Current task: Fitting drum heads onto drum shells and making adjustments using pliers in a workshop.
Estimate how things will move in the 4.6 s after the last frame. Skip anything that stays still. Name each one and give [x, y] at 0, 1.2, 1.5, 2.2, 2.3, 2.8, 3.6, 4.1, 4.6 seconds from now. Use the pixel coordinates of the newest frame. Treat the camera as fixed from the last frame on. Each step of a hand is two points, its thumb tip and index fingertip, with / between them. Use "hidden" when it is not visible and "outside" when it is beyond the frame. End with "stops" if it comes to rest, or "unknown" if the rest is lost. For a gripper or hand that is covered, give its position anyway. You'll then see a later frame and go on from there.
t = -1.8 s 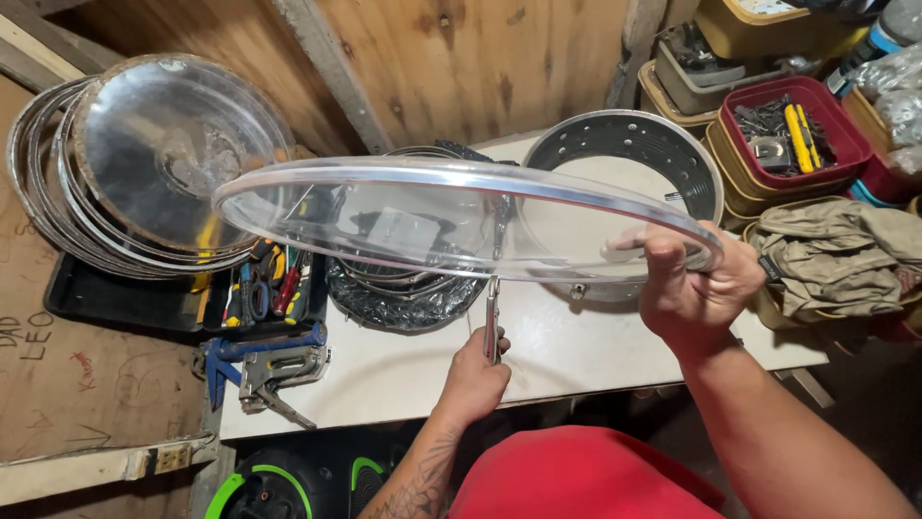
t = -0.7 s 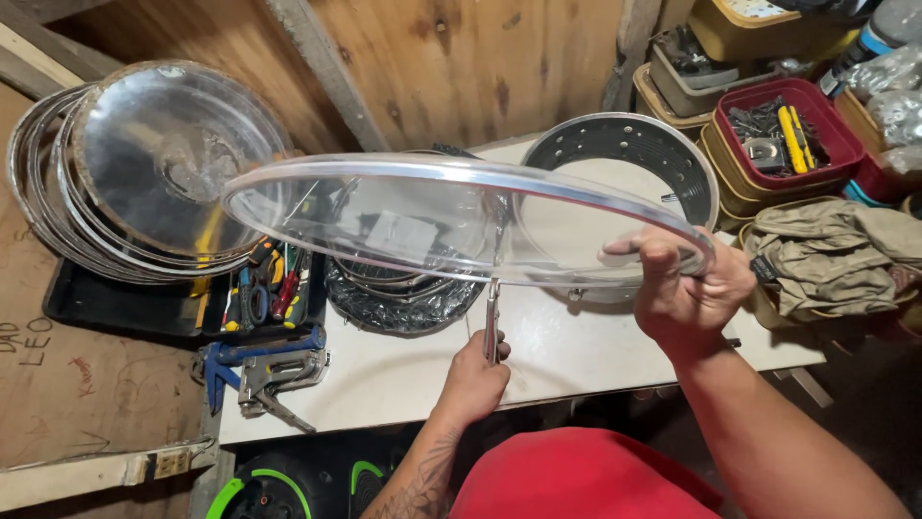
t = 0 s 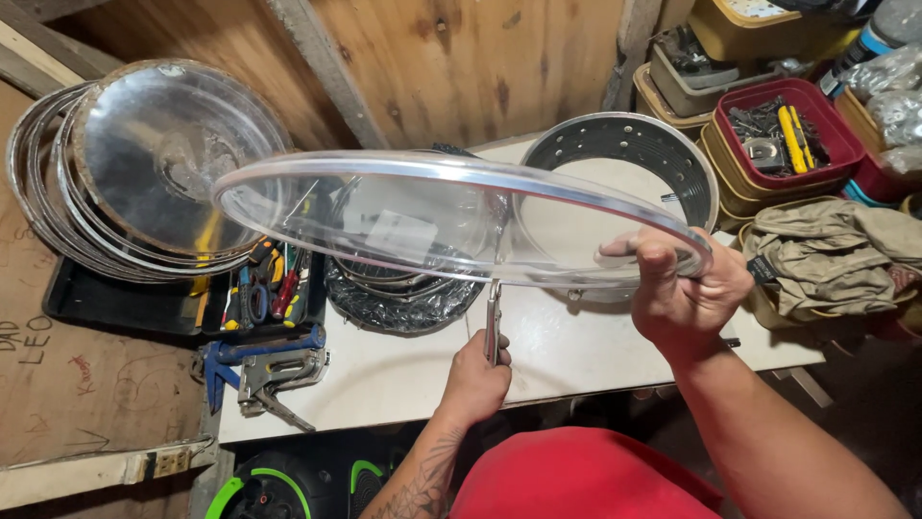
clear drum head with silver rim: [462, 219] [615, 212] [622, 215] [622, 217] [622, 217] [622, 217] [645, 196] [612, 90] [583, 89]
silver locking pliers: [493, 321] [440, 336] [436, 319] [432, 309] [429, 308] [433, 308] [488, 345] [530, 345] [529, 340]
left hand: [494, 372]/[506, 349] [463, 352]/[464, 328] [459, 326]/[462, 304] [464, 310]/[450, 287] [464, 310]/[450, 288] [467, 311]/[453, 289] [512, 403]/[506, 341] [534, 408]/[544, 345] [531, 405]/[544, 349]
right hand: [653, 240]/[612, 257] [718, 222]/[708, 236] [714, 234]/[767, 221] [495, 361]/[493, 367] [494, 365]/[493, 365] [497, 369]/[500, 362] [724, 245]/[716, 249] [781, 198]/[751, 193] [776, 205]/[737, 202]

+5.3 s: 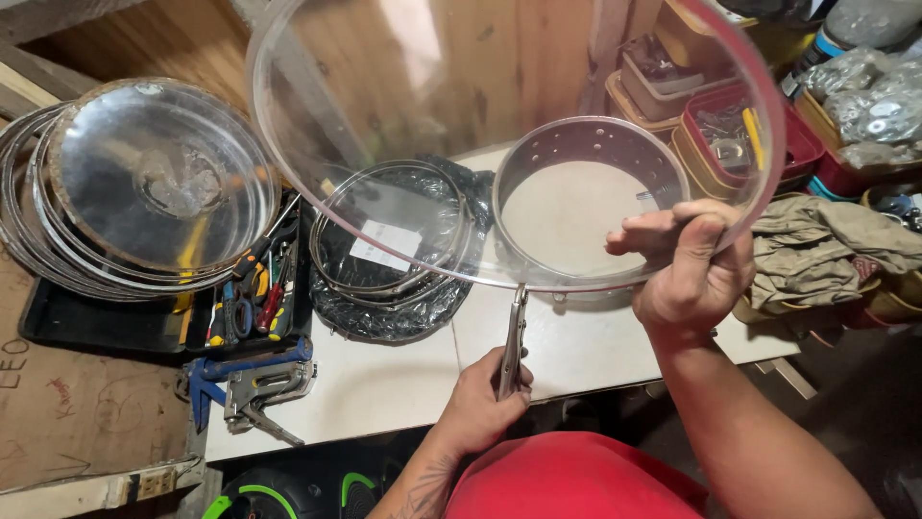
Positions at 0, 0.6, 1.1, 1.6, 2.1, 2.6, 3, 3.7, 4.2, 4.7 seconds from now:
clear drum head with silver rim: [516, 115] [476, 156] [464, 200] [450, 215] [451, 206] [446, 213] stops
silver locking pliers: [513, 343] [506, 335] [480, 332] [477, 337] [473, 331] [476, 333] stops
left hand: [522, 394]/[529, 364] [520, 365]/[516, 371] [483, 373]/[490, 359] [477, 386]/[486, 358] [476, 369]/[480, 360] [479, 380]/[487, 351] [478, 379]/[485, 362] [480, 366]/[482, 353] [484, 380]/[491, 360] [481, 382]/[491, 363]
right hand: [714, 214]/[682, 210] [679, 241]/[657, 235] [649, 225]/[620, 228] [657, 236]/[611, 251] [659, 236]/[613, 252] [650, 236]/[607, 252] [653, 240]/[607, 254] [661, 242]/[615, 252] [660, 244]/[608, 257] [662, 246]/[611, 258]

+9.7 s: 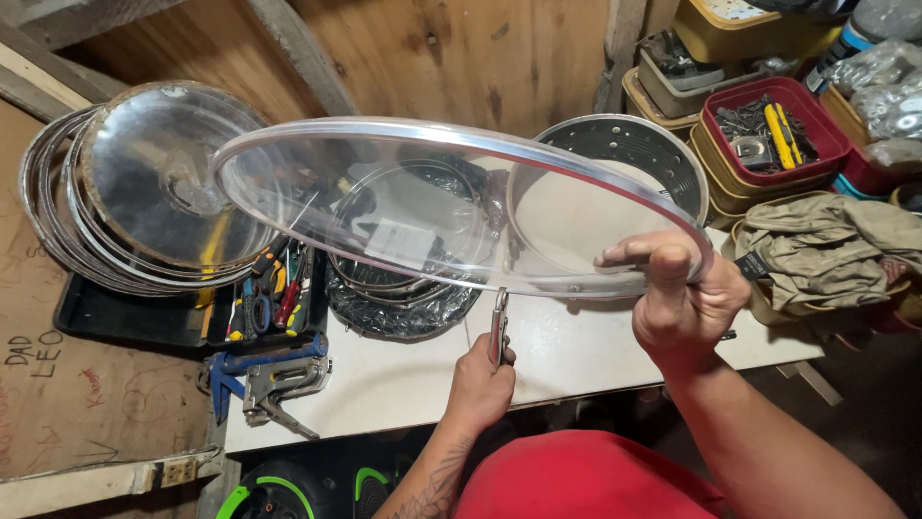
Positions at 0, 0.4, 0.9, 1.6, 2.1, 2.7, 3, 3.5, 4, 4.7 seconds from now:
silver locking pliers: [498, 329] [496, 330] [484, 332] [483, 341] [488, 341] [482, 334] stops
left hand: [499, 369]/[510, 355] [517, 357]/[504, 354] [498, 358]/[488, 357] [489, 387]/[499, 358] [492, 389]/[498, 346] [484, 383]/[493, 354] [485, 371]/[493, 352] [495, 354]/[490, 356] [483, 376]/[498, 352] [484, 368]/[495, 355]
right hand: [673, 250]/[619, 261] [664, 253]/[613, 261] [641, 204]/[613, 218] [620, 208]/[603, 223] [650, 210]/[615, 223] [650, 213]/[610, 233] [650, 216]/[608, 241] [658, 218]/[610, 240] [648, 221]/[603, 243] [645, 221]/[598, 245]

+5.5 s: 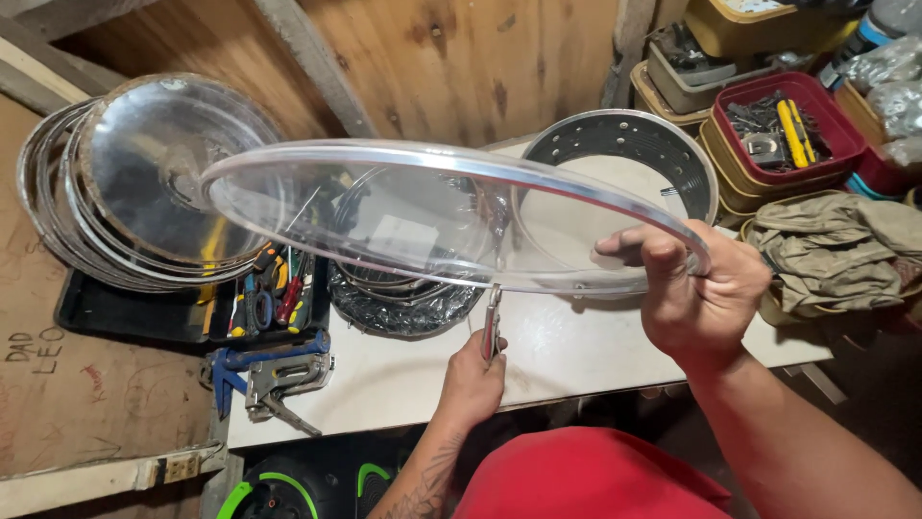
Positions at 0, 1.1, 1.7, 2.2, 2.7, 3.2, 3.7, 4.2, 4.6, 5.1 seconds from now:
clear drum head with silver rim: [455, 216] [449, 226] [442, 232] [446, 232] [443, 231] [445, 230] [438, 235] [444, 225] stops
left hand: [497, 359]/[502, 341] [504, 355]/[505, 346] [506, 349]/[498, 351] [506, 350]/[504, 349] [509, 349]/[503, 347] [510, 347]/[501, 349] stops
right hand: [660, 231]/[606, 250] [654, 237]/[607, 253] [652, 244]/[602, 259] [653, 248]/[602, 259] stops

